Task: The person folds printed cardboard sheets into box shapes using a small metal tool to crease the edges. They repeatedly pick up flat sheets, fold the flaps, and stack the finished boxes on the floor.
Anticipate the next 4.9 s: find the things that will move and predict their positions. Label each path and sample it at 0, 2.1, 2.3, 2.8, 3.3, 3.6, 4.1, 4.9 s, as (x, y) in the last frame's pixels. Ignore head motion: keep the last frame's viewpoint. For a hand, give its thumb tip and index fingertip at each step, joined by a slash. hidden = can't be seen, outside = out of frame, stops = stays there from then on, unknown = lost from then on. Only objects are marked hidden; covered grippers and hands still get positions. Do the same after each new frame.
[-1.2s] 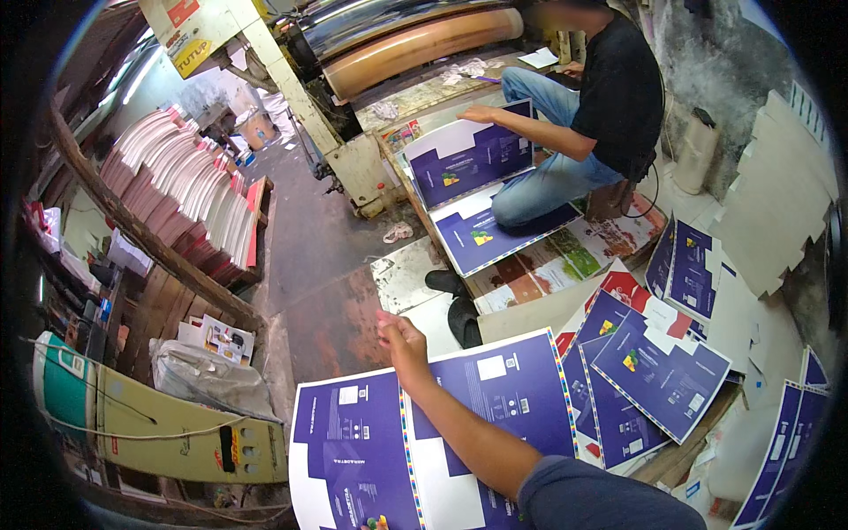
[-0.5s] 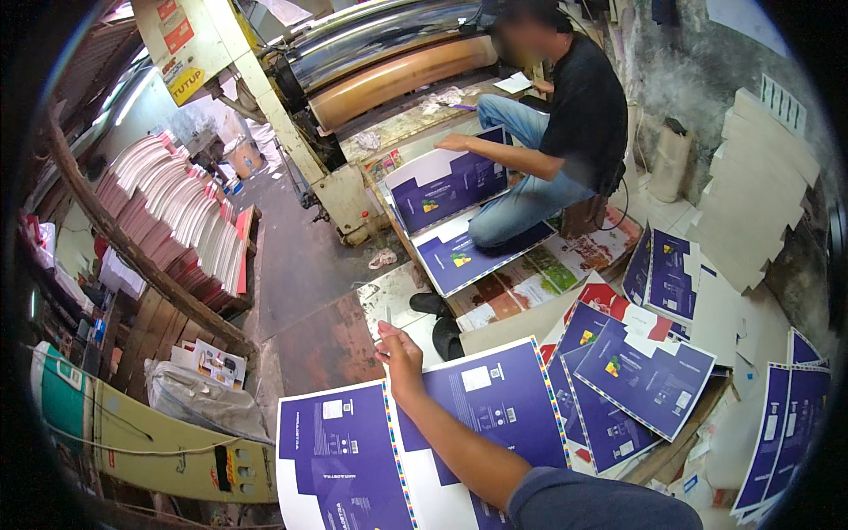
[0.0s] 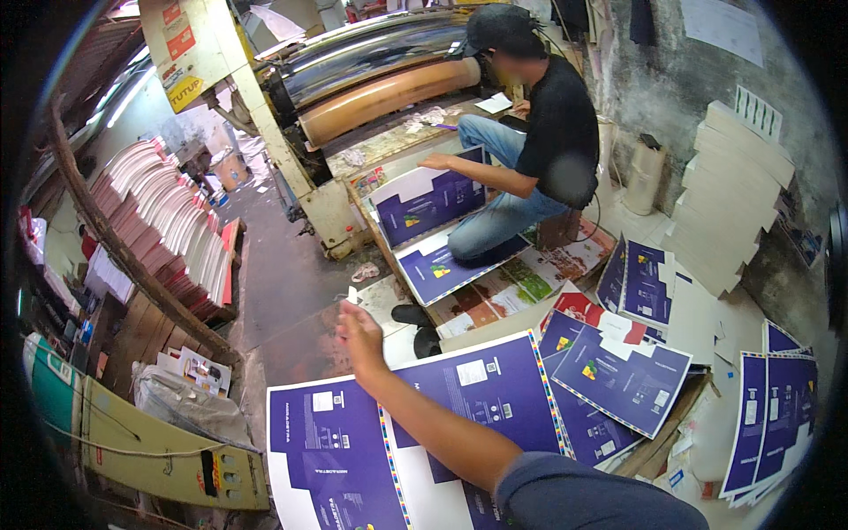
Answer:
small metal blade: (351, 295) (387, 318) (374, 318) (386, 313) (328, 375) (288, 417) (345, 467) (303, 425)
left hand: outside outside/(371, 529) outside/(370, 529) outside/(374, 527) outside/(373, 523) outside/(373, 528) outside/(371, 525) (408, 526)/(375, 511)
right hand: (342, 316)/(340, 305) (383, 307)/(367, 308) (395, 301)/(371, 307) (410, 301)/(386, 309) (386, 285)/(356, 303) (309, 371)/(294, 408) (348, 422)/(345, 468) (313, 442)/(314, 436)

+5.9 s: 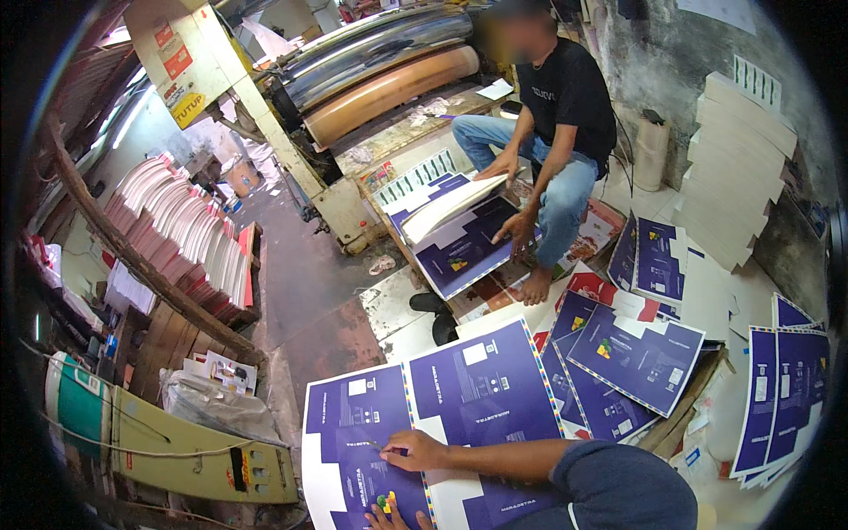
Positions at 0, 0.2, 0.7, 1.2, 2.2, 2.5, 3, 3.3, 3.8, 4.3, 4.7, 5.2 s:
small metal blade: (379, 449) (374, 453) (358, 464) (396, 433) (416, 324) (374, 409) (419, 451) (381, 328) (458, 387) (571, 381) (564, 371) (350, 396)
purple printed cardboard sheet: (360, 450) (360, 450) (360, 450) (360, 450) (360, 450) (360, 450) (360, 450) (360, 450) (360, 450) (388, 480) (378, 472) (351, 466)
purple printed cardboard sheet: (488, 427) (488, 427) (488, 427) (488, 427) (488, 427) (488, 427) (488, 427) (488, 427) (488, 427) (483, 441) (485, 433) (450, 459)
left hand: (420, 513)/(391, 500) (420, 516)/(389, 505) (413, 526)/(384, 516) (415, 517)/(383, 507) (400, 496)/(366, 493) (406, 490)/(375, 486) unknown
right hand: (385, 457)/(385, 454) (381, 462)/(381, 457) (369, 475)/(368, 469) (401, 444)/(396, 435) (414, 342)/(409, 330) (380, 414)/(378, 415) (420, 459)/(422, 455) (377, 361)/(371, 340) (460, 396)/(453, 388) (557, 369)/(557, 357) (552, 381)/(561, 353) (376, 435)/(358, 409)

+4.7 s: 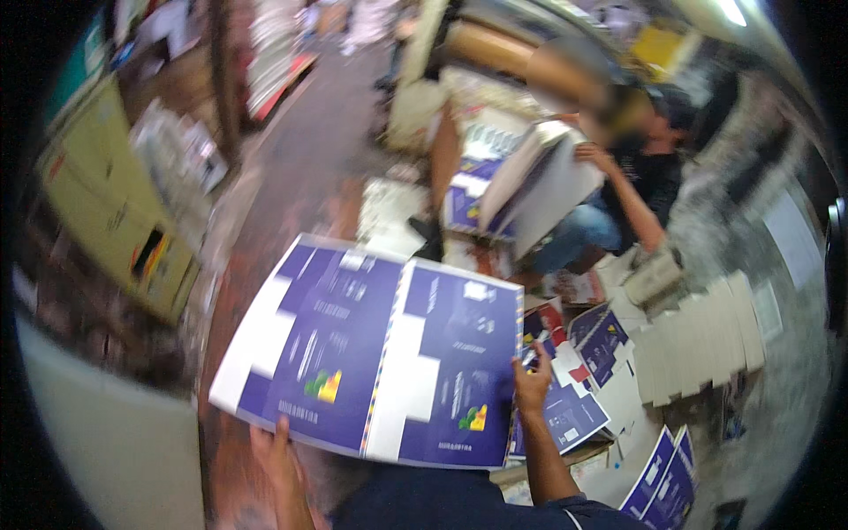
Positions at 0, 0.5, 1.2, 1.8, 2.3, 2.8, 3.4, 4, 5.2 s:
small metal blade: (529, 358) (426, 240) (404, 345) (359, 409) (360, 331) (413, 270) (379, 354) (355, 416) hidden
purple printed cardboard sheet: (318, 342) (284, 320) (281, 324) (294, 325) (302, 314) (306, 312) (302, 314) (290, 325) (300, 336)
purple printed cardboard sheet: (448, 364) (403, 370) (395, 366) (407, 360) (417, 351) (417, 357) (421, 352) (401, 367) (410, 368)
left hand: (283, 419)/(264, 403) (223, 361)/(220, 352) (329, 403)/(315, 391) (334, 412)/(315, 397) (330, 414)/(309, 399) (329, 414)/(305, 400) (327, 414)/(306, 402) (339, 413)/(321, 401) (336, 410)/(316, 396)
right hand: (515, 359)/(535, 343) (420, 295)/(418, 258) (413, 365)/(408, 355) (376, 412)/(372, 404) (382, 343)/(378, 329) (436, 290)/(432, 281) (498, 171)/(488, 167) (375, 417)/(365, 411) (491, 468)/(487, 463)

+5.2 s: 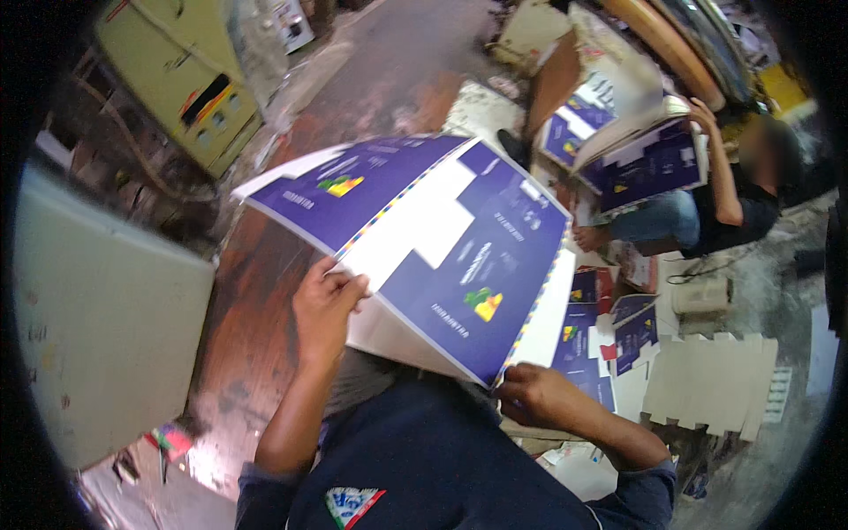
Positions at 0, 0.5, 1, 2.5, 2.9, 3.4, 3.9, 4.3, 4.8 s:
small metal blade: hidden (451, 300) (444, 321) (449, 321) (486, 356) (519, 387) (541, 287) (553, 161) (541, 5)
purple printed cardboard sheet: (351, 179) (361, 172) (353, 177) (368, 162) (361, 194) (395, 239) (507, 224) (538, 215) (674, 193)
purple printed cardboard sheet: (464, 254) (488, 244) (470, 239) (493, 239) (503, 270) (530, 288) (632, 288) (671, 270) (694, 243)
thin clear film strip: hidden hidden hidden (307, 281) (223, 188) (168, 111) hidden hidden hidden
left hand: (363, 278)/(346, 258) (354, 280)/(337, 259) (365, 289)/(345, 266) (286, 304)/(290, 272) (233, 232)/(232, 221) (134, 120)/(138, 113) (248, 220)/(247, 210) (235, 216)/(233, 209) (285, 248)/(272, 231)
right hand: (504, 406)/(503, 399) (459, 343)/(451, 315) (458, 370)/(454, 333) (455, 365)/(451, 336) (489, 408)/(482, 383) (532, 418)/(523, 401) (533, 187)/(572, 119) outside (502, 8)/(529, 8)

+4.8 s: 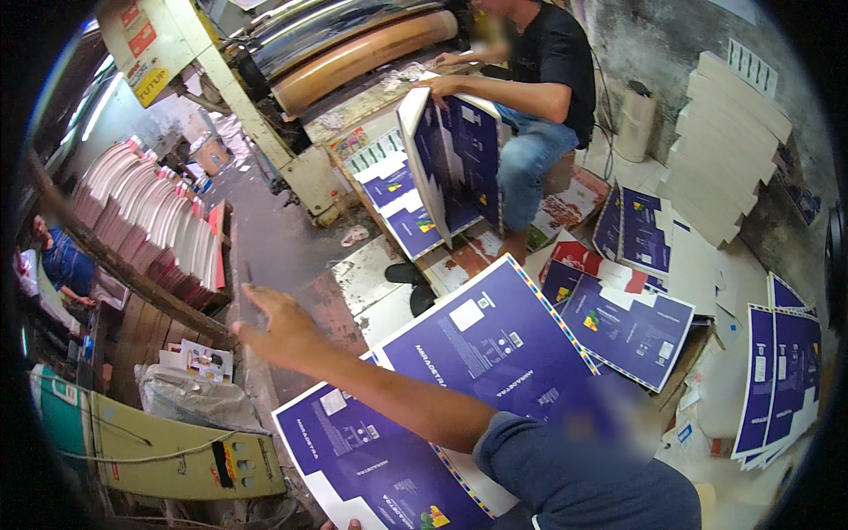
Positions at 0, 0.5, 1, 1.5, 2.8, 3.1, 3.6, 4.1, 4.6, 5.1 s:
small metal blade: (249, 276) (280, 255) (239, 258) (320, 212) (309, 383) (313, 340) (433, 351) (519, 214) (495, 458) (492, 465)
purple printed cardboard sheet: (378, 464) (357, 485) (350, 507) (345, 495) outside outside outside outside (337, 515) (336, 511)
purple printed cardboard sheet: (493, 371) (504, 383) (495, 397) (489, 385) (503, 444) (505, 440) (479, 438) (427, 383) (419, 416) (423, 406)
left hand: (355, 523)/(340, 518) (359, 521)/(341, 522) (363, 522)/(345, 524) (367, 524)/(351, 525) (349, 521)/(294, 520) outside/(342, 520) (356, 513)/(337, 504) (340, 509)/(317, 499) (342, 509)/(325, 498) (342, 507)/(329, 496)
right hand: (241, 329)/(251, 283) (252, 282)/(283, 243) (216, 288)/(245, 224) (294, 223)/(332, 194) (305, 393)/(295, 374) (325, 358)/(310, 341) (447, 372)/(432, 361) (519, 256)/(503, 233) (511, 457)/(501, 450) (507, 469)/(496, 462)

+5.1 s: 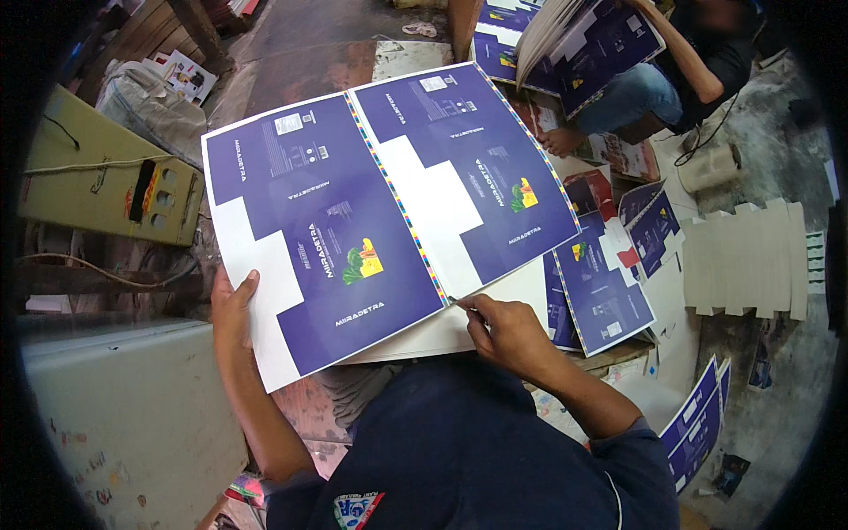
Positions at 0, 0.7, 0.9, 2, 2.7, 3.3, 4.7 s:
small metal blade: (461, 303) (469, 258) (494, 251) hidden (516, 204) outside (379, 289)
purple printed cardboard sheet: (318, 232) (320, 227) (318, 226) (417, 135) (373, 193) (366, 193) (369, 200)
purple printed cardboard sheet: (464, 179) (457, 169) (463, 166) (493, 306) stops
left hand: (255, 272)/(245, 252) (261, 274)/(250, 255) (260, 272)/(248, 253) (227, 166)/(281, 130) (335, 284)/(316, 257) (323, 293)/(309, 277) (340, 296)/(325, 280)
right hand: (474, 318)/(467, 302) (486, 299)/(470, 273) (495, 271)/(495, 261) (508, 194)/(496, 189) (504, 224)/(513, 195) (508, 36)/outside (391, 295)/(388, 287)

